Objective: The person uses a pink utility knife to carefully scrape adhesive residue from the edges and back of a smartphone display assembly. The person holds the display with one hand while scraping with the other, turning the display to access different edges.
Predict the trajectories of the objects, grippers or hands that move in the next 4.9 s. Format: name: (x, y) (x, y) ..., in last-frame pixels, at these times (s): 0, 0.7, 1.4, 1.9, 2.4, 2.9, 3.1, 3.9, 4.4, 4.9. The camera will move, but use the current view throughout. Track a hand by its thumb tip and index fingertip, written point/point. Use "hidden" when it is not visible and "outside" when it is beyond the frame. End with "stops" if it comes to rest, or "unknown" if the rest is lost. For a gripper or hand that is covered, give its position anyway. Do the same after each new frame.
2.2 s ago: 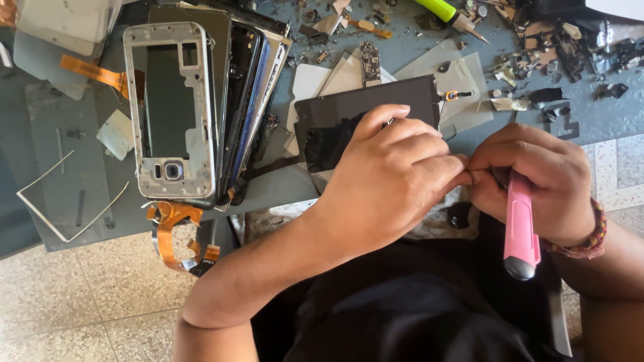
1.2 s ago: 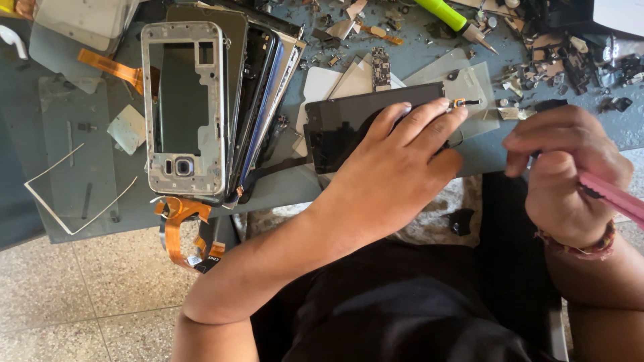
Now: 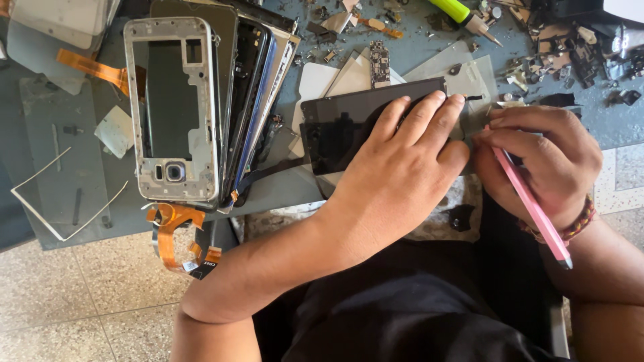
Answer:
pink utility knife: (529, 199) (497, 166) (499, 154) (503, 152) (516, 151) (531, 153) (535, 152) (524, 154) (518, 152) (517, 152)
right hand: (478, 137)/(492, 134) (493, 114)/(491, 97) (480, 113)/(479, 97) (480, 112)/(479, 94) (507, 113)/(490, 91) (518, 119)/(481, 92) (527, 124)/(486, 95) (511, 124)/(482, 93) (504, 121)/(479, 94) (500, 123)/(480, 94)

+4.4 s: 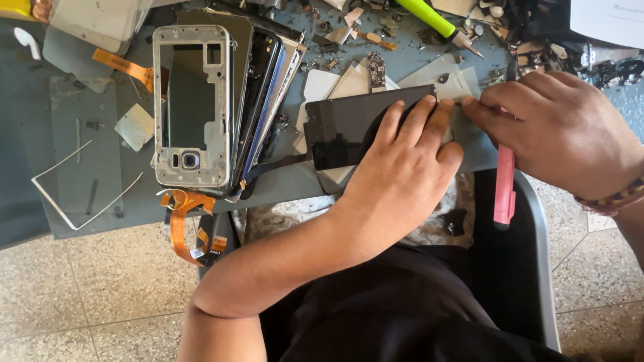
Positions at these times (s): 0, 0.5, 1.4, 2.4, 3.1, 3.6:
pink utility knife: (506, 161) (505, 160) (514, 200) (520, 177) (498, 163) (504, 166)
cracked black smartphone display: (373, 128) (374, 127) (383, 130) stops
left hand: (442, 164)/(438, 148) (440, 161)/(436, 150) (452, 163)/(457, 140) (464, 161)/(454, 137) (441, 145)/(444, 134) (439, 156)/(446, 143)
right hand: (492, 132)/(469, 107) (489, 134)/(469, 106) (480, 165)/(481, 144) (476, 132)/(486, 119) (473, 127)/(464, 107) (477, 130)/(465, 107)

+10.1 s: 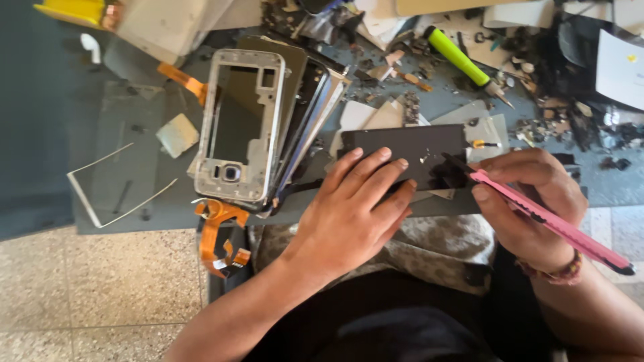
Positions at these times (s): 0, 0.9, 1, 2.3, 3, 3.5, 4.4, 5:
pink utility knife: (543, 216) (465, 220) (465, 219) (546, 237) (538, 233) (534, 234) (537, 237) (533, 224)
cracked black smartphone display: (402, 159) (400, 164) (401, 164) (378, 182) stops
left hand: (402, 215)/(409, 186) (400, 218)/(407, 188) (400, 217)/(406, 189) (460, 234)/(450, 158) (458, 232)/(453, 159) (457, 231)/(452, 157) (461, 236)/(457, 150) (462, 236)/(458, 151)
right hand: (476, 182)/(494, 175) (433, 211)/(437, 199) (436, 211)/(436, 200) (486, 197)/(508, 195) (481, 190)/(499, 191) (480, 188)/(498, 192) (484, 187)/(502, 191) (517, 164)/(526, 159)

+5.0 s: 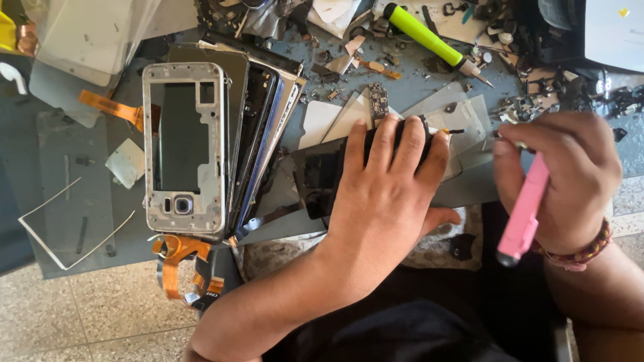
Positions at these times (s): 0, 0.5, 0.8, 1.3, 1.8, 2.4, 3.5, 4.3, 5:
pink utility knife: (527, 201) (490, 180) (489, 178) (470, 184) (489, 179) (537, 206) (527, 211) stops
left hand: (454, 221)/(441, 134) (454, 219)/(441, 133) (455, 217)/(441, 136) (445, 209)/(441, 132) (451, 209)/(441, 125) (446, 214)/(439, 133) (447, 215)/(436, 138) (446, 217)/(429, 139) (446, 216)/(431, 136)
right hand: (506, 139)/(515, 132) (459, 135)/(471, 122) (461, 135)/(478, 122) (472, 137)/(469, 138) (474, 129)/(485, 113) (501, 157)/(511, 163) (465, 164)/(489, 166) stops

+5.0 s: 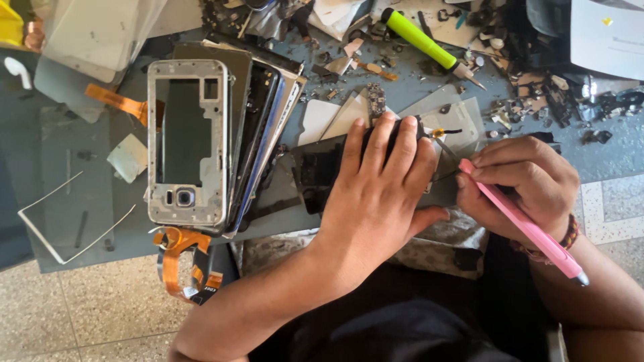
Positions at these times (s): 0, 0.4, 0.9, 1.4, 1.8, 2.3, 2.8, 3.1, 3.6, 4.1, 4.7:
pink utility knife: (517, 215) (512, 217) (512, 217) (506, 218) (500, 218) (497, 221) (496, 221) (497, 221) (492, 218) (506, 217) (488, 193)
right hand: (459, 167)/(482, 170) (459, 166)/(479, 173) (457, 165)/(479, 173) (457, 167)/(474, 175) (455, 166)/(473, 177) (452, 166)/(469, 177) (449, 170)/(466, 176) (452, 168)/(468, 178) (452, 167)/(465, 174) (461, 162)/(481, 168) (455, 142)/(475, 141)

